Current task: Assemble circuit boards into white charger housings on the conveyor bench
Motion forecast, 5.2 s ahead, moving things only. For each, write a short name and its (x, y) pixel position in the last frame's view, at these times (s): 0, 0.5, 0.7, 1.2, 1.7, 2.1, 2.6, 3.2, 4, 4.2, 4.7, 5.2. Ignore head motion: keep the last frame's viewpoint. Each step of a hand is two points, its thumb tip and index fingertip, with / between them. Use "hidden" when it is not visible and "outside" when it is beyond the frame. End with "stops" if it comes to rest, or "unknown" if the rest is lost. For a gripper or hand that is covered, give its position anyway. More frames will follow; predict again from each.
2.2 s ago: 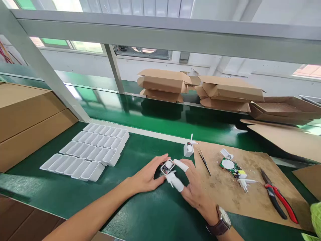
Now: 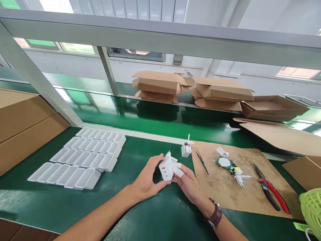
white charger housing with circuit board: (167, 169) (168, 170) (165, 167) (171, 148) (179, 147) stops
white charger housing: (110, 163) (110, 163) (110, 163) (110, 163) (110, 163) (109, 163) (159, 160) (156, 164) (154, 163) (154, 160) (156, 175) (156, 168)
green circuit board with white plug: (224, 161) (224, 161) (224, 161) (224, 161) (224, 161) (224, 161) (224, 163) (186, 178) (168, 171) (172, 165) (176, 161) (166, 169)
left hand: (167, 180)/(161, 154) (165, 177)/(163, 156) (164, 174)/(162, 154) (172, 155)/(167, 140) (158, 157)/(158, 142) (109, 165)/(107, 166) (160, 167)/(158, 168) (157, 168)/(159, 157) (154, 173)/(153, 148) (154, 169)/(152, 147) (158, 187)/(162, 166) (157, 172)/(160, 157)
right hand: (173, 168)/(166, 164) (172, 167)/(163, 166) (172, 167)/(164, 162) (190, 155)/(192, 145) (188, 162)/(189, 149) (183, 168)/(181, 157) (228, 170)/(224, 163) (184, 172)/(184, 175) (179, 177)/(171, 161) (179, 172)/(175, 158) (182, 169)/(182, 155) (174, 179)/(171, 165)

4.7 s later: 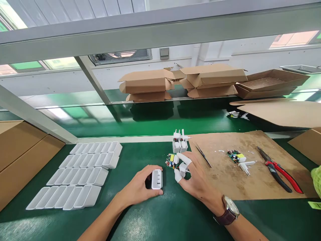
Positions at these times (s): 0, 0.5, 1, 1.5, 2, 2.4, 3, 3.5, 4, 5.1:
white charger housing: (157, 179) (155, 171) (156, 172) (156, 172) (157, 172) (160, 175) (160, 170) (158, 169) (158, 169) (156, 173)
green circuit board with white plug: (173, 161) (163, 172) (163, 172) (162, 172) (162, 172) (164, 177) hidden hidden hidden hidden
green circuit board with white plug: (234, 115) (234, 115) (234, 115) (234, 115) (234, 115) (234, 115) (234, 115) (198, 122) (220, 154) (227, 153)
left hand: (160, 191)/(161, 169) (157, 175)/(157, 160) (157, 176)/(159, 161) (158, 176)/(159, 162) (159, 177)/(159, 162) (163, 183)/(162, 163) (155, 178)/(161, 162) (156, 175)/(161, 163) (156, 171)/(155, 158) (155, 176)/(148, 151)
right hand: (181, 168)/(177, 155) (174, 180)/(166, 168) (175, 179)/(166, 167) (174, 178)/(165, 166) (174, 179)/(165, 168) (167, 187)/(163, 171) (202, 121)/(204, 120) (209, 116)/(209, 116) (217, 150)/(210, 145) (165, 178)/(155, 176)

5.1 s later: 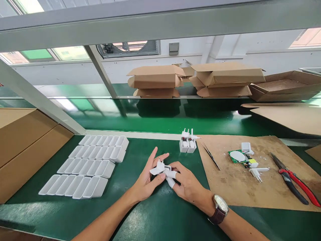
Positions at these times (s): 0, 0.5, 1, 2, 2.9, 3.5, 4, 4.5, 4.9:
white charger housing: (164, 171) (164, 171) (164, 170) (167, 172) (161, 158) (177, 145) stops
white charger housing: (119, 154) (119, 154) (119, 154) (119, 154) (119, 154) (119, 154) (117, 155) (162, 167) (164, 168)
green circuit board with white plug: (238, 156) (238, 156) (238, 156) (238, 156) (238, 156) (238, 156) (238, 156) (237, 156) (242, 146)
left hand: (163, 174)/(155, 148) (161, 173)/(158, 153) (162, 173)/(161, 155) (170, 180)/(160, 157) (161, 163)/(152, 146) (171, 154)/(167, 140) (119, 156)/(117, 159) (166, 170)/(159, 174) (166, 177)/(166, 170)
right hand: (172, 177)/(162, 174) (174, 177)/(166, 169) (172, 176)/(166, 170) (175, 166)/(166, 167) (190, 157)/(189, 147) (196, 156)/(197, 142) (183, 170)/(176, 162) (242, 163)/(230, 147) (243, 153)/(237, 140)

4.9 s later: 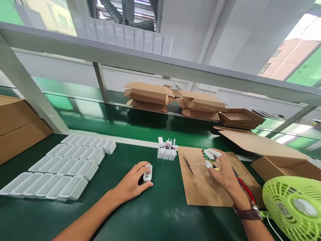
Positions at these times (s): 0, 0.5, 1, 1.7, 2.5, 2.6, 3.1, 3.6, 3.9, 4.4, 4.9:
white charger housing: (148, 173) (146, 172) (146, 172) (147, 186) (144, 176) (144, 176) (144, 175) (145, 176) (152, 176) (150, 172) (155, 172)
green circuit board with white plug: (209, 155) (159, 174) (159, 173) (164, 163) (152, 176) (152, 176) (152, 176) (152, 176) (154, 178) hidden hidden
left hand: (148, 181)/(150, 173) (146, 180)/(148, 162) (146, 185)/(148, 159) (151, 204)/(154, 173) (143, 173)/(146, 167) (143, 174)/(146, 167) (145, 173)/(146, 167) (146, 174)/(147, 167) (154, 184)/(155, 169) (152, 181)/(149, 159) (153, 184)/(145, 157)
right hand: (209, 161)/(206, 151) (163, 170)/(160, 162) (168, 178)/(162, 164) (170, 169)/(170, 157) (162, 184)/(157, 172) (161, 185)/(157, 172) (162, 185)/(156, 171) (160, 185)/(155, 171) (157, 185)/(157, 171) (159, 179)/(152, 173) (161, 178)/(155, 175)

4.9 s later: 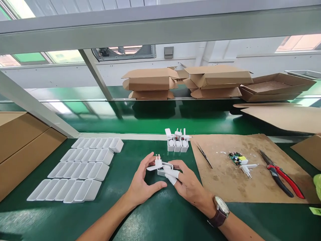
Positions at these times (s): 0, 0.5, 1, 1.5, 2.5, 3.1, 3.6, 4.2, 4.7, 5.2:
white charger housing: (165, 169) (164, 170) (165, 170) (162, 170) (156, 157) (164, 144) stops
white charger housing: (117, 145) (117, 145) (117, 145) (117, 145) (117, 145) (117, 145) (129, 151) (158, 165) (156, 168) (156, 169)
green circuit board with white plug: (238, 159) (238, 159) (238, 159) (238, 159) (238, 159) (238, 159) (238, 159) (237, 157) (231, 161) (239, 157)
left hand: (164, 182)/(152, 153) (157, 171)/(155, 160) (157, 172)/(156, 161) (165, 180)/(154, 157) (157, 162)/(150, 147) (154, 153)/(153, 139) (129, 149)/(127, 152) (162, 172)/(160, 171) (160, 175)/(158, 174) (162, 177)/(161, 174)
right hand: (173, 174)/(165, 172) (170, 175)/(165, 171) (169, 174)/(167, 164) (169, 173)/(165, 166) (181, 158)/(180, 150) (186, 156)/(188, 143) (184, 162)/(180, 148) (241, 163)/(238, 157) (232, 163)/(231, 158) (242, 159)/(239, 158)

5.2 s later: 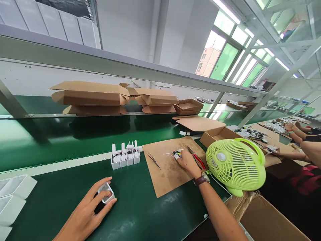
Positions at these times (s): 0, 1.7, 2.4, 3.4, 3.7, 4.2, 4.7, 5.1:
white charger housing: (106, 193) hidden (105, 190) (107, 186) (112, 191) (106, 189) stops
green circuit board with white plug: (178, 155) (129, 191) (130, 188) (128, 177) (128, 173) (119, 187) stops
green circuit board with white plug: (184, 133) (172, 138) (164, 153) stops
right hand: (179, 156)/(177, 156) (172, 139)/(171, 135) (131, 196)/(128, 185) (136, 178)/(127, 168) (136, 177)/(130, 164) (130, 190)/(121, 175) stops

